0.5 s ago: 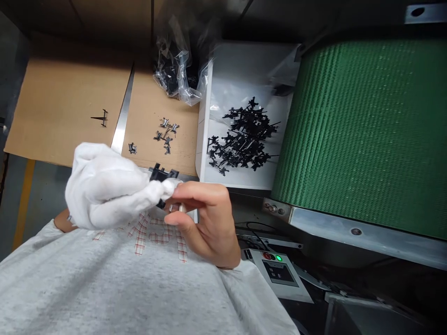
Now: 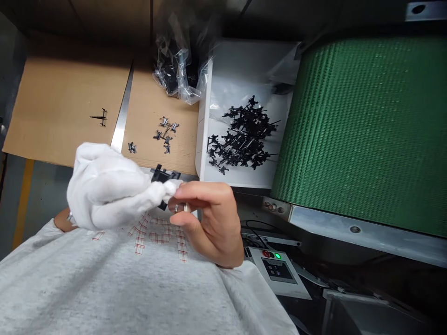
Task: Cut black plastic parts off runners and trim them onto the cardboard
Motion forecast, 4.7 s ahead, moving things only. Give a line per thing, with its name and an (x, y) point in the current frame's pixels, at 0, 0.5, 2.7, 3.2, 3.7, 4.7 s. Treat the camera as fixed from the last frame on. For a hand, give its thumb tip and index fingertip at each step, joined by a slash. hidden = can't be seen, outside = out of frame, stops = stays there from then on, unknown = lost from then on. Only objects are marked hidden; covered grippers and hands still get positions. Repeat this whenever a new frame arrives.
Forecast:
small black plastic part: hidden (155, 154) (157, 184) hidden hidden (160, 181)
metal trimming knife: (180, 207) (183, 187) (167, 187) (166, 189) (168, 194) (184, 180)
right hand: (169, 221)/(170, 194) (177, 192)/(175, 176) (161, 197)/(159, 161) (158, 200)/(151, 160) (162, 205)/(152, 165) (164, 183)/(161, 160)

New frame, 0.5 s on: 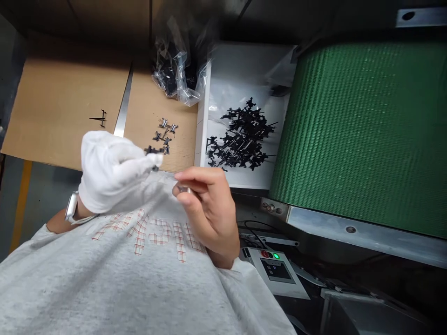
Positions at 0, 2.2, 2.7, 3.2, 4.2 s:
small black plastic part: (154, 155) (157, 186) hidden hidden (159, 183)
metal trimming knife: (182, 189) (166, 189) (165, 191) (167, 195) (183, 182)
left hand: (150, 161)/(141, 161) (171, 150)/(152, 183) unknown
right hand: (176, 194)/(174, 177) (160, 198)/(158, 163) (158, 201)/(150, 163) (161, 206)/(152, 168) (163, 185)/(160, 162)

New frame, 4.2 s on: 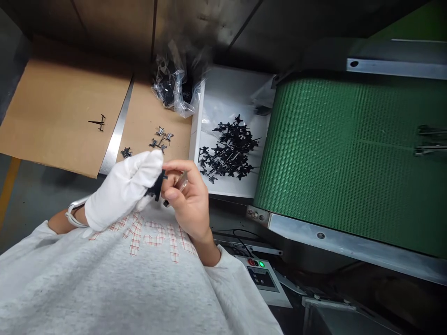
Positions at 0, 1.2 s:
small black plastic part: (158, 185) (170, 170)
left hand: (175, 154)/(149, 185) (176, 166)/(177, 167)
right hand: (161, 187)/(159, 167) (165, 170)/(168, 168)

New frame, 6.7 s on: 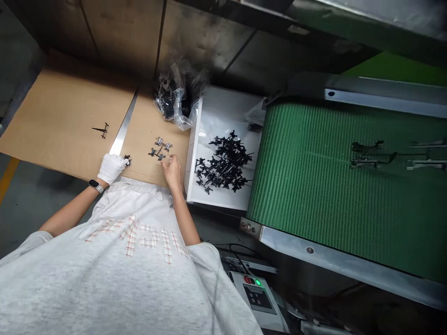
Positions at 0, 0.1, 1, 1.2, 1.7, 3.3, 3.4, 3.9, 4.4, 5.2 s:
metal trimming knife: hidden hidden hidden (172, 170) (175, 194) (202, 177) (203, 178) (207, 182) (192, 199) (195, 195)
black plastic runner with four parts: (161, 149) (161, 149) (153, 153) (152, 154) hidden hidden hidden hidden (162, 176) (163, 173)
left hand: (129, 166)/(124, 163) (128, 169)/(124, 164) (155, 154)/(150, 157) (162, 157)/(155, 166) (152, 169)/(141, 181) unknown
right hand: (161, 158)/(166, 156) (159, 158)/(164, 155) (153, 160)/(155, 157) (156, 166)/(158, 168) (172, 201)/(159, 177) (196, 185)/(197, 158) (196, 186)/(197, 159) (200, 188)/(197, 163) (190, 204)/(191, 180) (186, 201)/(188, 178)

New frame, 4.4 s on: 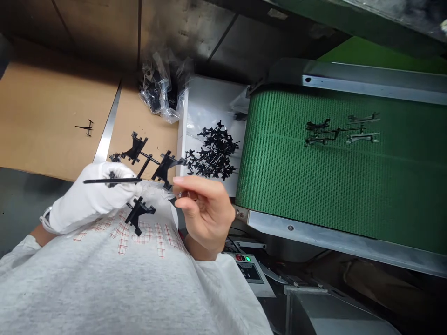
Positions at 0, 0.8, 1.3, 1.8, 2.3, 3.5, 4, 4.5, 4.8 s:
metal trimming knife: (179, 195) (182, 190) (164, 205) (168, 202) (171, 200) (185, 184) (181, 187) (182, 184) hidden
black plastic runner with four parts: (138, 180) (136, 174) (129, 154) (129, 153) (126, 147) (133, 171) (134, 173) (136, 175) (136, 178)
left hand: (141, 184)/(130, 197) (140, 178)/(125, 191) (132, 160)/(119, 177) (130, 159)/(120, 172) (133, 153)/(127, 163) (139, 161)/(119, 170) unknown
right hand: (177, 200)/(176, 177) (173, 197)/(173, 175) (151, 208)/(152, 188) (143, 208)/(138, 197) (136, 202)/(145, 185) (194, 175)/(171, 153) (177, 189)/(170, 166) (175, 189)/(174, 166) (184, 180)/(174, 164)

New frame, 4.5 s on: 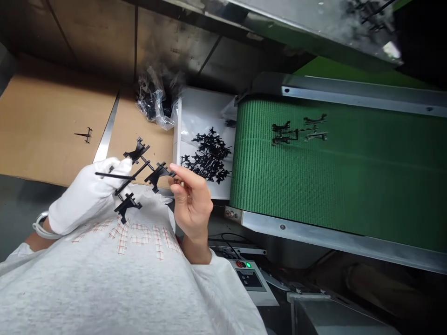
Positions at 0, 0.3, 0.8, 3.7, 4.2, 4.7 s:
metal trimming knife: (176, 182) hidden hidden (164, 186) stops
left hand: (132, 164)/(120, 178) (131, 172)/(120, 180) (127, 172)/(118, 181) (123, 164)/(124, 164) unknown
right hand: (170, 188)/(168, 166) (178, 180)/(168, 165) (171, 186)/(162, 165) (162, 194)/(162, 168) (156, 192)/(149, 173) (154, 193)/(151, 170)

